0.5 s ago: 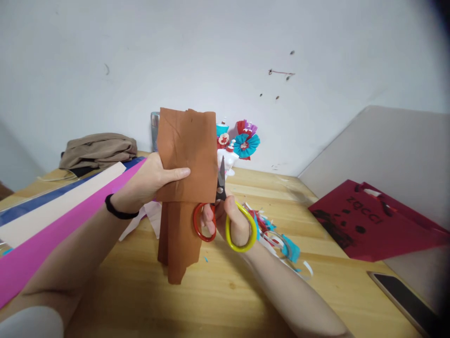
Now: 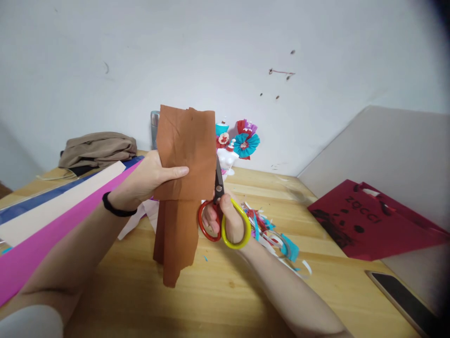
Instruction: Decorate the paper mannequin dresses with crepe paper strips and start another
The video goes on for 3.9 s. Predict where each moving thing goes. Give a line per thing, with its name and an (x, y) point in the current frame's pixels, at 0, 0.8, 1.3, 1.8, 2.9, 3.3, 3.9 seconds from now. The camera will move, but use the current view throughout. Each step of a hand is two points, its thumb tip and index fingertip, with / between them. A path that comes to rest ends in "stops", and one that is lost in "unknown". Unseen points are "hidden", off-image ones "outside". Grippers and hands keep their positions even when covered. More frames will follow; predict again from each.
red and yellow handled scissors: (221, 207) (224, 205) (225, 203) (228, 202) (228, 202) (235, 198) (237, 196)
small brown crepe paper rectangle: (186, 155) (192, 161) (191, 162) (195, 171) (198, 173) (199, 175) (202, 177)
long brown crepe paper sheet: (176, 232) (178, 236) (177, 235) (174, 239) (176, 242) (175, 240) (172, 242)
left hand: (196, 167)/(192, 151) (202, 176)/(198, 158) (200, 176)/(197, 158) (203, 181)/(201, 161) (206, 182)/(206, 158) (206, 183)/(203, 159) (206, 186)/(210, 164)
right hand: (224, 192)/(210, 202) (229, 189)/(212, 197) (229, 188)/(212, 197) (234, 185)/(212, 198) (233, 185)/(213, 197) (244, 181)/(221, 188) (250, 180)/(222, 185)

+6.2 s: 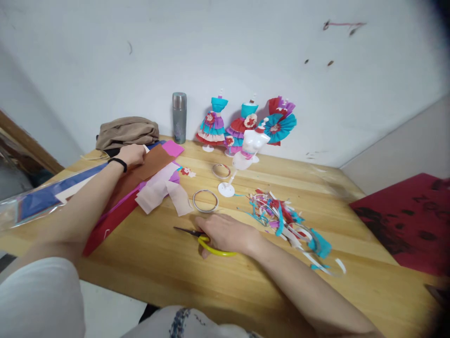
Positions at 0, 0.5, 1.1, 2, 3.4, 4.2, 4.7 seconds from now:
red and yellow handled scissors: (205, 241) (198, 237) (196, 236) (205, 230) stops
small brown crepe paper rectangle: (155, 161) (173, 146) (221, 161) (230, 183) (251, 161) (251, 166) (246, 164)
left hand: (144, 165)/(142, 162) (178, 141)/(180, 141) (209, 169)/(215, 165) (218, 194)/(224, 184) (236, 146)/(228, 138) (230, 128)/(229, 140) (230, 144)/(225, 137)
right hand: (198, 251)/(199, 235) (191, 245)/(191, 224) (189, 241)/(194, 224) (261, 172)/(262, 170) (288, 153)/(289, 146) (301, 143)/(286, 152) (278, 154)/(279, 149)

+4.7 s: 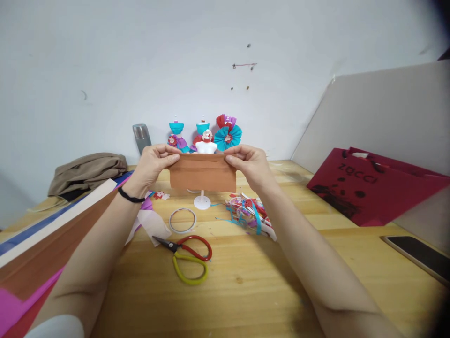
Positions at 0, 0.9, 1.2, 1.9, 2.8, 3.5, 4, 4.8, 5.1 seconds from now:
small brown crepe paper rectangle: (203, 173) (204, 178) (204, 180) (205, 168) (213, 218) (194, 227) (193, 236) (197, 234) (198, 235)
left hand: (183, 158)/(180, 154) (186, 165)/(179, 164) (185, 168)/(180, 167) (183, 157)/(180, 157) (220, 206)/(211, 217) (197, 215)/(200, 217) (194, 225)/(195, 223) (191, 226)/(192, 229) (191, 228)/(191, 232)
right hand: (224, 158)/(226, 154) (223, 161)/(229, 163) (221, 163)/(227, 165) (227, 152)/(231, 156) (209, 182)/(217, 185) (196, 205)/(208, 204) (205, 214)/(214, 226) (208, 224)/(216, 231) (208, 223)/(215, 231)

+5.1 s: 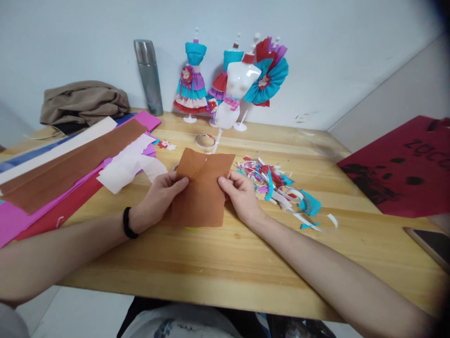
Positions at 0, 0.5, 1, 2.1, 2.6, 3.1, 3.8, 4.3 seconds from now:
small brown crepe paper rectangle: (201, 188) (203, 189) (204, 191) (201, 188) (200, 189) (199, 181) (198, 179) (223, 112)
left hand: (195, 179)/(194, 184) (194, 181)/(197, 184) (194, 182)/(196, 186) (189, 175)/(192, 176) (188, 175)/(191, 178) (188, 170)/(185, 179) (187, 168)/(182, 179) (209, 94)/(206, 104)
right hand: (215, 178)/(221, 187) (219, 174)/(220, 184) (220, 175)/(220, 184) (218, 176)/(221, 189) (218, 174)/(223, 189) (218, 172)/(220, 187) (217, 169)/(219, 185) (246, 113)/(245, 124)

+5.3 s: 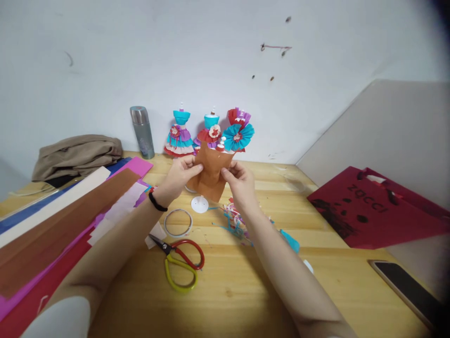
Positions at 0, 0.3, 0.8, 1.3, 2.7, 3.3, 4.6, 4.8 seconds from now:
small brown crepe paper rectangle: (212, 173) (213, 173) (212, 172) (210, 170) (209, 177) (216, 212) (214, 194) (212, 194)
left hand: (209, 168)/(205, 168) (212, 169)/(206, 168) (209, 168)/(205, 169) (204, 167)/(198, 170) (196, 170)/(190, 175) (211, 198)/(204, 198) (191, 174)/(194, 169) (189, 177)/(192, 174)
right hand: (220, 170)/(223, 169) (219, 168)/(222, 170) (220, 171)/(221, 171) (223, 172)/(225, 174) (226, 180)/(222, 175) (244, 180)/(237, 176) (250, 179)/(249, 176) (251, 176)/(246, 178)

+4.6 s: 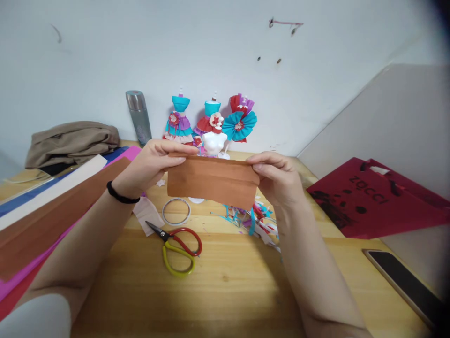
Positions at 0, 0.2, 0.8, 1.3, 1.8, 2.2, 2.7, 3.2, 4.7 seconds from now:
small brown crepe paper rectangle: (212, 181) (211, 180) (211, 178) (211, 177) (211, 173) (211, 168) (210, 173) (210, 190) (218, 187)
left hand: (189, 160)/(192, 154) (186, 163)/(190, 160) (193, 159)/(197, 152) (192, 158)/(186, 161) (191, 159)/(183, 164) (187, 147)/(184, 155) (187, 153)/(180, 160) (180, 177)/(182, 177) (191, 177)/(186, 178)
right hand: (251, 165)/(250, 163) (252, 163)/(247, 165) (240, 161)/(245, 168) (237, 163)/(240, 165) (241, 163)/(246, 170) (244, 155)/(245, 162) (241, 158)/(246, 166) (230, 174)/(239, 179) (239, 169)/(249, 176)

